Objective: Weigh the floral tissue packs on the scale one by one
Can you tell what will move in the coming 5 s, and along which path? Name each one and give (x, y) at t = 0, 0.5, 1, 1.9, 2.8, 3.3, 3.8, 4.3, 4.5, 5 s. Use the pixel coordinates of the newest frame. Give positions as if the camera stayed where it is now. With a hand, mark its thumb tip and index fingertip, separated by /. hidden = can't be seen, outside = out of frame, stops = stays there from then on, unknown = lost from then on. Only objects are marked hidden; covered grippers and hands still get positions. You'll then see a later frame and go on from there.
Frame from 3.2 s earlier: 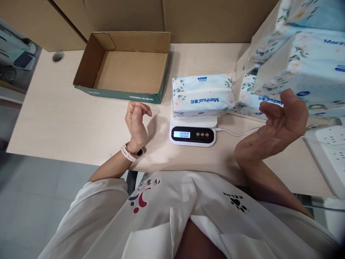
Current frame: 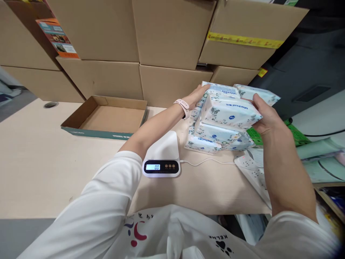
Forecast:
floral tissue pack: hidden (224, 84) (165, 98) (165, 136) stops

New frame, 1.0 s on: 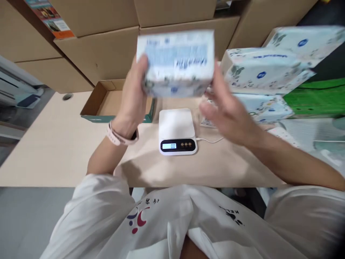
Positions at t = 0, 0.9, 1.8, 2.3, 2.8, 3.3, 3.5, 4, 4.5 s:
floral tissue pack: (176, 63) (178, 114) stops
left hand: (145, 53)/(166, 52) (134, 121)/(144, 118) (139, 122)/(147, 121) (143, 123)/(148, 121) (143, 123)/(148, 121) (145, 123)/(149, 122) (145, 123)/(149, 122) (148, 125)/(151, 120) (164, 120)/(172, 112)
right hand: (194, 98)/(207, 53) (220, 132)/(218, 112) (230, 133)/(222, 112) (225, 130)/(217, 113) (224, 130)/(215, 114) (219, 130)/(209, 115) (218, 130)/(207, 115) (211, 129)/(204, 115) unknown

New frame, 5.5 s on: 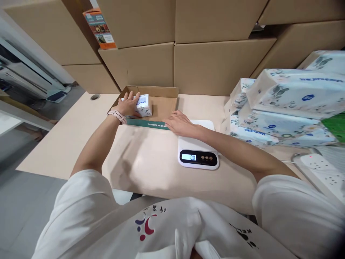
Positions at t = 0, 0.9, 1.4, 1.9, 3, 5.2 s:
floral tissue pack: (295, 92) (295, 92) (316, 82) (204, 127) stops
floral tissue pack: (138, 105) (136, 93) stops
left hand: (141, 116)/(141, 92) (206, 79)/(207, 67) (258, 91)/(255, 73) (189, 138)/(184, 116) (165, 142)/(169, 129) (167, 141)/(171, 129)

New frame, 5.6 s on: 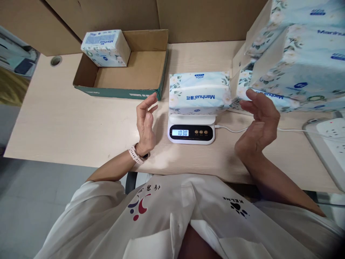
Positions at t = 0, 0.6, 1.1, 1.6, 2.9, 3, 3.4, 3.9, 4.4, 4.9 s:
floral tissue pack: (199, 92) (199, 92) (198, 94) (132, 51) (138, 46) stops
floral tissue pack: (301, 65) (301, 65) (301, 65) (301, 65) (312, 67) (321, 61) (203, 82) (198, 89) stops
left hand: (147, 117)/(153, 100) (151, 114)/(158, 93) (176, 111)/(172, 82) (123, 50)/(116, 27) (306, 35)/(303, 32) (316, 37)/(310, 24) (174, 95)/(184, 65) (149, 107)/(153, 106) (146, 103)/(149, 118) (147, 104)/(150, 119)
right hand: (255, 125)/(250, 94) (236, 120)/(243, 90) (225, 106)/(219, 92) (148, 70)/(152, 44) outside outside (228, 106)/(237, 73) (256, 125)/(267, 92) (264, 123)/(260, 100) (259, 126)/(253, 102)

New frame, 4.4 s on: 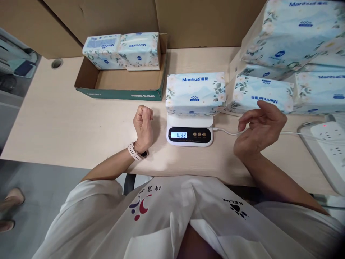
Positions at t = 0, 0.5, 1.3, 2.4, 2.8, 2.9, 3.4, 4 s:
floral tissue pack: (196, 93) (196, 93) (196, 93) (196, 93) (198, 91) (200, 81) (95, 62) (99, 67)
left hand: (146, 106)/(148, 120) (146, 106)/(150, 121) (148, 116)/(157, 91) (149, 115)/(158, 89) (164, 123)/(172, 90) (163, 122)/(166, 84) (77, 52)/(64, 44) (113, 74)/(92, 54)
right hand: (260, 126)/(255, 103) (255, 128)/(249, 105) (226, 130)/(239, 93) (222, 135)/(235, 96) (223, 130)/(230, 91) (223, 131)/(237, 83) (133, 101)/(131, 72) (151, 113)/(147, 103)

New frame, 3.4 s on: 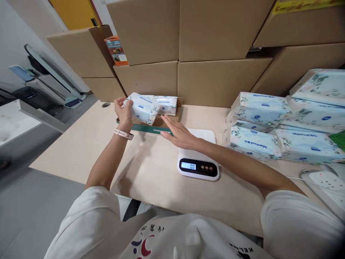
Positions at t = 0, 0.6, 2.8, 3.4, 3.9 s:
left hand: (131, 102)/(125, 98) (145, 115)/(136, 102) (175, 131)/(183, 128) (164, 143)/(170, 129) (165, 143)/(171, 130)
right hand: (160, 133)/(161, 116) (168, 143)/(165, 136) (230, 153)/(233, 132) (289, 168)/(276, 139) (289, 170)/(276, 138)

